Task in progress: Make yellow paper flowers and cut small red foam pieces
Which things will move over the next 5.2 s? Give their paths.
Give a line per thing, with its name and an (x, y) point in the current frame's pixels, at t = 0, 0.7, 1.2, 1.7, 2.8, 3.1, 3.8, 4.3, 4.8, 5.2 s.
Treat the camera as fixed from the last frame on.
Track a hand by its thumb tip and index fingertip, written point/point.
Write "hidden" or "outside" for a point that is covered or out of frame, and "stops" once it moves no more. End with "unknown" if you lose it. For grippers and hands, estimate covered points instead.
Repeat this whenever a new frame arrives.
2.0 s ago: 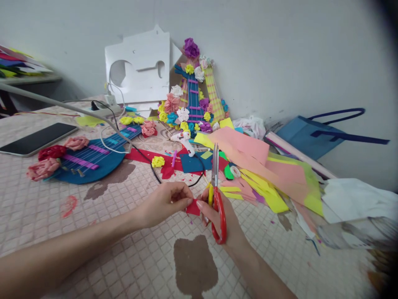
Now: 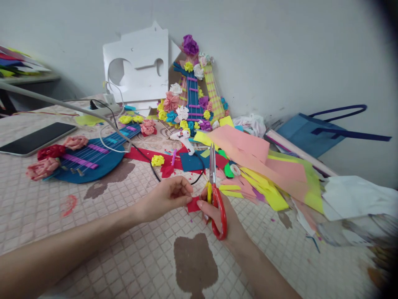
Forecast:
left hand: (194, 200)/(190, 195) (195, 208)/(195, 210) (198, 208)/(192, 204) (196, 211)/(192, 198) (196, 209)/(188, 210) (197, 212)/(193, 207) (197, 203)/(190, 204) (196, 203)/(186, 203) (198, 207)/(189, 208) (194, 187)/(191, 205)

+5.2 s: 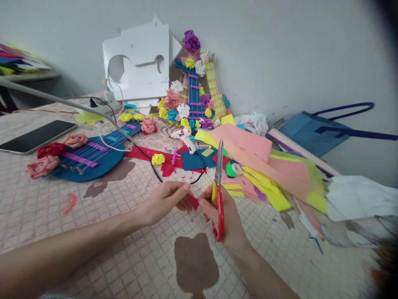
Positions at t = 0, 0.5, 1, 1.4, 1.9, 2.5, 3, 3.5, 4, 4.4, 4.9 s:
left hand: (195, 186)/(192, 205) (197, 202)/(190, 204) (196, 202)/(189, 204) (197, 204)/(193, 206) (200, 206)/(194, 211) (201, 211)/(199, 215) (202, 207)/(197, 211) (201, 209)/(198, 214) (200, 209)/(197, 216) (200, 210)/(197, 216) (201, 207)/(194, 215)
right hand: (199, 199)/(207, 198) (201, 196)/(206, 197) (200, 196)/(205, 197) (197, 200)/(204, 199) (197, 198)/(206, 199) (200, 197)/(208, 195) (199, 197)/(207, 195) (198, 197)/(205, 197) (203, 191)/(205, 198) (196, 199)/(205, 199) (199, 197)/(208, 196)

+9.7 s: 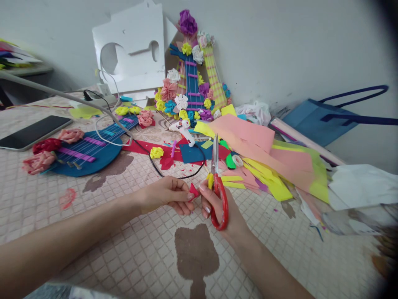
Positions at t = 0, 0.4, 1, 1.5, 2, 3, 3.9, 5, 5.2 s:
scissors with red and yellow handles: (216, 181) (215, 181) (211, 183) (211, 183) (216, 182) (214, 185) (207, 190) (203, 197) (203, 197)
small red foam piece: (194, 191) (193, 191) (190, 200) (190, 199) (193, 194) (184, 183) (183, 168) (177, 161) (177, 161)
left hand: (198, 197)/(190, 201) (197, 199)/(190, 201) (199, 193)/(191, 198) (199, 188)/(191, 197) (198, 207)/(191, 211) (189, 180)/(183, 185) (184, 170)/(179, 174) (178, 163)/(174, 167) (177, 163)/(174, 166)
right hand: (200, 185)/(203, 190) (198, 189)/(203, 190) (192, 196)/(201, 191) (193, 194)/(201, 190) (197, 192)/(206, 188) (200, 187)/(201, 192) (195, 194)/(194, 196) (188, 202)/(196, 206) (190, 202)/(196, 206)

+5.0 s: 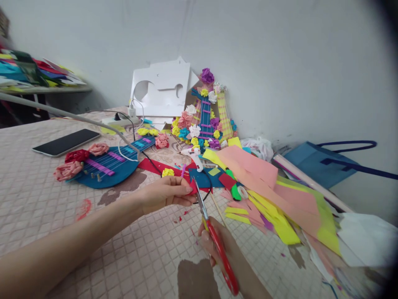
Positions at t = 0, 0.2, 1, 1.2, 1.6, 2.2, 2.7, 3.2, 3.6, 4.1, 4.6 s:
scissors with red and yellow handles: (210, 227) (210, 227) (209, 227) (209, 227) (209, 227) (210, 225) (222, 215) (226, 214) (232, 213) (227, 217) (230, 216)
small red foam piece: (193, 188) (193, 188) (192, 187) (192, 187) (192, 187) (191, 186) (206, 217) (206, 227) (206, 221) stops
left hand: (194, 190)/(189, 193) (193, 190)/(189, 192) (193, 190)/(189, 192) (194, 190)/(189, 192) (193, 189)/(189, 191) (192, 189)/(187, 190) (201, 213)/(200, 218) (201, 223)/(209, 224) (203, 211)/(203, 208) (208, 222)/(200, 222) (206, 209)/(201, 226)
right hand: (195, 230)/(201, 236) (197, 231)/(202, 237) (195, 233)/(205, 239) (194, 233)/(205, 239) (195, 234)/(204, 240) (198, 228)/(205, 239) (218, 212)/(208, 226) (211, 217)/(212, 221) (211, 218)/(217, 219) (207, 224)/(215, 222) (208, 221)/(216, 221)

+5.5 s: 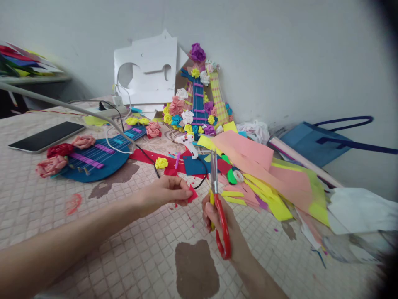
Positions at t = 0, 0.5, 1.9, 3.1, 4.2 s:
scissors with red and yellow handles: (216, 200) (203, 212) (202, 213) (202, 213) (220, 197)
small red foam piece: (192, 194) (180, 177) (178, 177) (177, 177) (198, 204)
left hand: (195, 195)/(187, 197) (184, 181)/(177, 181) (181, 181)/(176, 179) (178, 181)/(174, 181) (203, 210)/(196, 199)
right hand: (203, 205)/(205, 209) (191, 221)/(199, 224) (191, 221)/(200, 225) (187, 224)/(200, 227) (202, 208)/(207, 206)

